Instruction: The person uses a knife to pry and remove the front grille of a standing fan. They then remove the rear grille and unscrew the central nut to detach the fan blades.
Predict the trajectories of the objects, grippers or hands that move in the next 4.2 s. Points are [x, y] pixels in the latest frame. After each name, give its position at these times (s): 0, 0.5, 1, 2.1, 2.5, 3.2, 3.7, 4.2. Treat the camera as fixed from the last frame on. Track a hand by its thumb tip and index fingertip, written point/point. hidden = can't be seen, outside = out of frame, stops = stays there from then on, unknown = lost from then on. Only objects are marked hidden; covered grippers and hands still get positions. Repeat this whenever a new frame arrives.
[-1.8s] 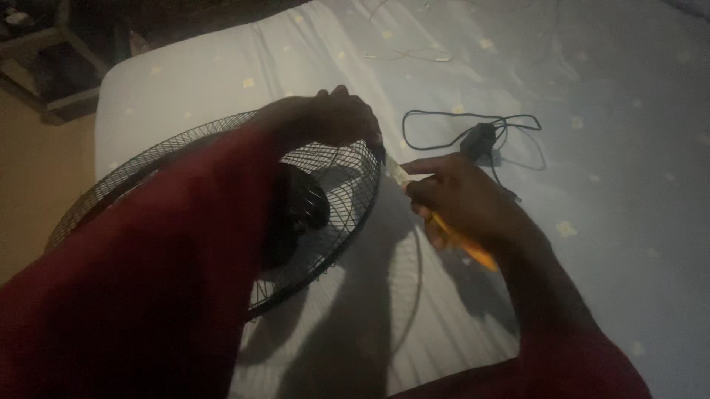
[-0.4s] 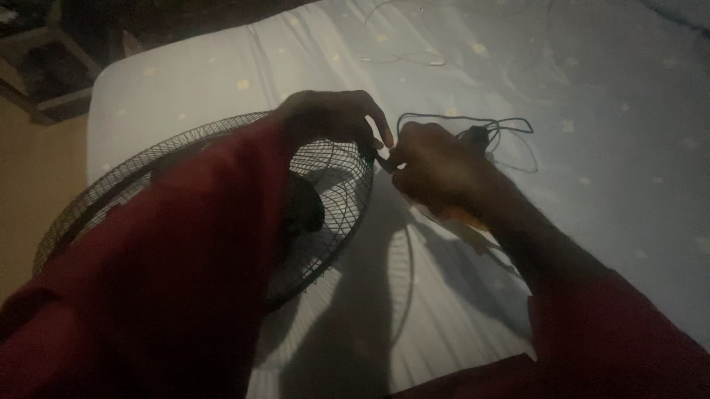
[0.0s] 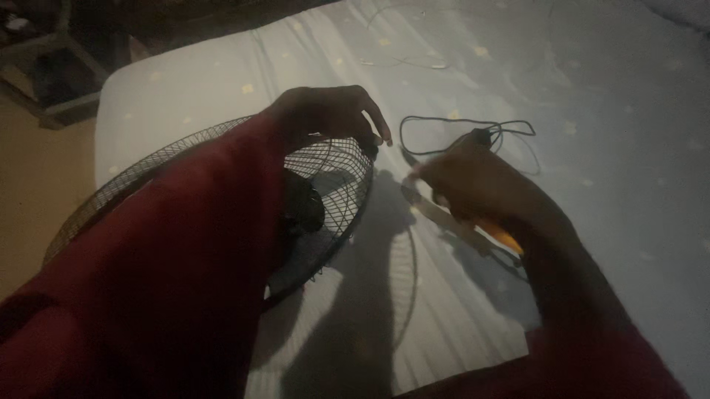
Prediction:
orange-handled knife: [472, 216] [433, 230] [404, 233] [414, 221] [406, 193] [434, 224] [440, 209] [437, 216]
left hand: [371, 150]/[381, 142] [380, 149]/[388, 144] [378, 149]/[387, 140] [380, 150]/[387, 139] [380, 149]/[386, 139] [385, 148]/[388, 137] [382, 151]/[388, 141] [381, 154]/[387, 140]
right hand: [420, 193]/[411, 191] [411, 192]/[407, 198] [393, 187]/[395, 193] [396, 180]/[404, 178] [395, 186]/[401, 174] [405, 188]/[389, 203] [409, 184]/[398, 201] [393, 187]/[392, 193]

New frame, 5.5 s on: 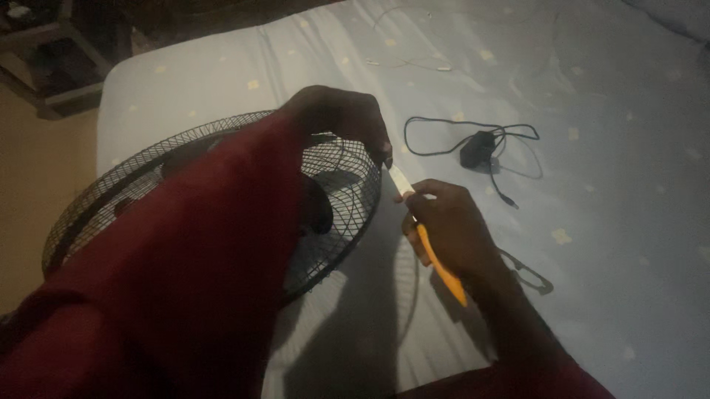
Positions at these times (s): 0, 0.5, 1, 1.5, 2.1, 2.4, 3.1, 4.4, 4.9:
orange-handled knife: [424, 236] [411, 234] [407, 238] [391, 185] [427, 231] [414, 232] [405, 228] [408, 229] [397, 232]
right hand: [411, 194]/[399, 205] [400, 191]/[390, 200] [393, 187]/[388, 197] [397, 192]/[399, 191] [411, 205]/[391, 202] [400, 193]/[384, 200] [396, 190]/[384, 201] [402, 191]/[386, 204] [392, 188]/[381, 202]

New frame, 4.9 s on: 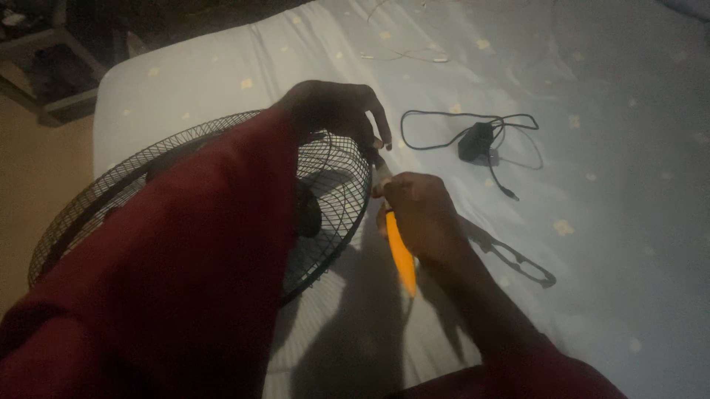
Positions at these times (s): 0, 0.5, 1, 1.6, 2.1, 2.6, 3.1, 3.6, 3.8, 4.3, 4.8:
orange-handled knife: [393, 228] [395, 182] [425, 234] [438, 211] [441, 210] [394, 181] [433, 228] [415, 237] [410, 239] [398, 236] [388, 234]
left hand: [376, 149]/[386, 146] [380, 149]/[386, 145] [381, 144]/[383, 145] [383, 146]/[378, 147] [378, 152]/[377, 153] [370, 156]/[378, 160] [382, 162]/[389, 160] [377, 157]/[387, 153] [378, 154]/[389, 152] [378, 151]/[387, 150] [374, 155]/[384, 150]
right hand: [387, 184]/[376, 198] [398, 183]/[408, 191] [396, 206]/[393, 215] [405, 205]/[403, 206] [405, 203]/[397, 208] [405, 193]/[406, 199] [410, 207]/[408, 221] [403, 207]/[395, 211] [396, 203]/[392, 209] [385, 199]/[389, 203] [380, 194]/[385, 202]

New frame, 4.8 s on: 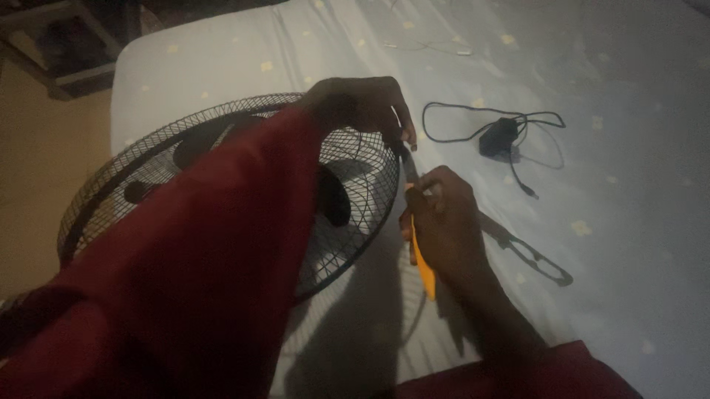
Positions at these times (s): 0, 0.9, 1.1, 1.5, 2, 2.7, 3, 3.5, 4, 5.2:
orange-handled knife: [414, 226] [424, 229] [420, 225] [417, 228] [428, 230] [417, 224] [413, 226] [439, 237] [436, 233] [427, 234]
right hand: [408, 186]/[412, 194] [415, 189]/[416, 196] [412, 189]/[407, 192] [411, 186]/[418, 198] [417, 191]/[414, 197] [412, 187]/[403, 199] [408, 186]/[410, 197] [425, 196]/[429, 208] [422, 195]/[417, 205] [414, 188]/[422, 198]

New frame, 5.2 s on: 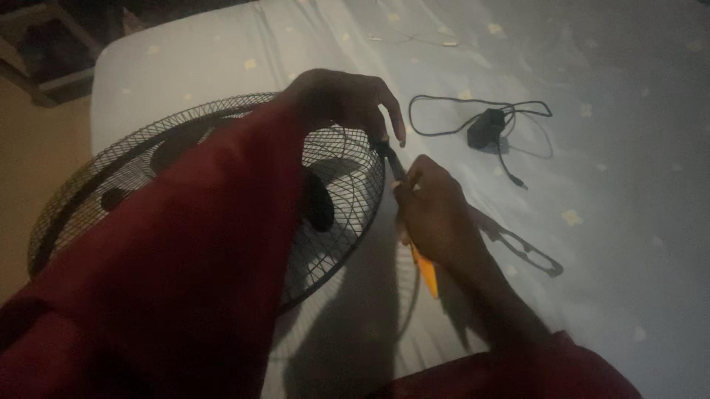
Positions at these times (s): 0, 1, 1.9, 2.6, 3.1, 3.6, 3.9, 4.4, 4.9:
orange-handled knife: [409, 227] [405, 221] [427, 225] [408, 221] [410, 185] [419, 220] [407, 219] [405, 220] [413, 223]
left hand: [382, 143]/[399, 141] [382, 141]/[396, 138] [379, 144]/[395, 131] stops
right hand: [394, 182]/[404, 192] [393, 183]/[390, 194] [407, 182]/[419, 188] [396, 184]/[395, 192] [407, 186]/[412, 176] [402, 179]/[395, 194] [392, 176]/[389, 189] [390, 178]/[390, 190] [396, 180]/[405, 186]

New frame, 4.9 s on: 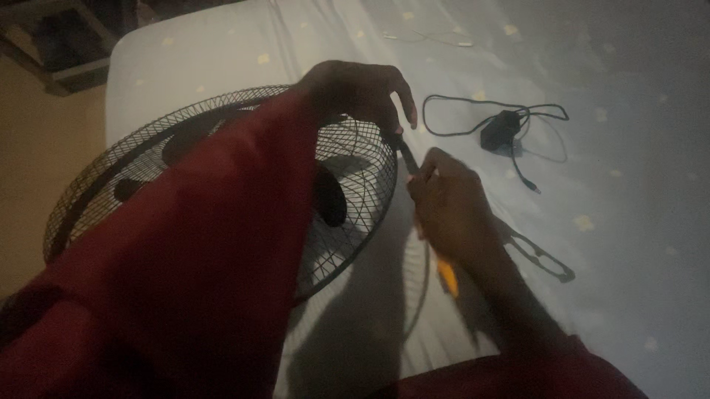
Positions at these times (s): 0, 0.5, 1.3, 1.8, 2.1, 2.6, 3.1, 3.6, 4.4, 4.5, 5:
orange-handled knife: [428, 223] [446, 223] [425, 222] [445, 220] [440, 220] [427, 219] [427, 219] [422, 221] [457, 226] [457, 223] [449, 200]
left hand: [396, 136]/[413, 124] [396, 137]/[410, 123] [397, 138]/[414, 126] [396, 143]/[406, 123] [397, 138]/[411, 123] [398, 139]/[413, 124] [397, 135]/[410, 122] [396, 137]/[412, 125] [410, 142]/[418, 126] [410, 146]/[416, 129] [412, 147]/[418, 132]
right hand: [413, 178]/[422, 184] [422, 186]/[426, 199] [409, 181]/[415, 195] [421, 179]/[428, 194] [421, 180]/[418, 194] [408, 175]/[408, 189] [408, 176]/[406, 187] [406, 179]/[409, 192] [439, 196]/[427, 208] [439, 199]/[436, 214] [442, 188]/[430, 203]

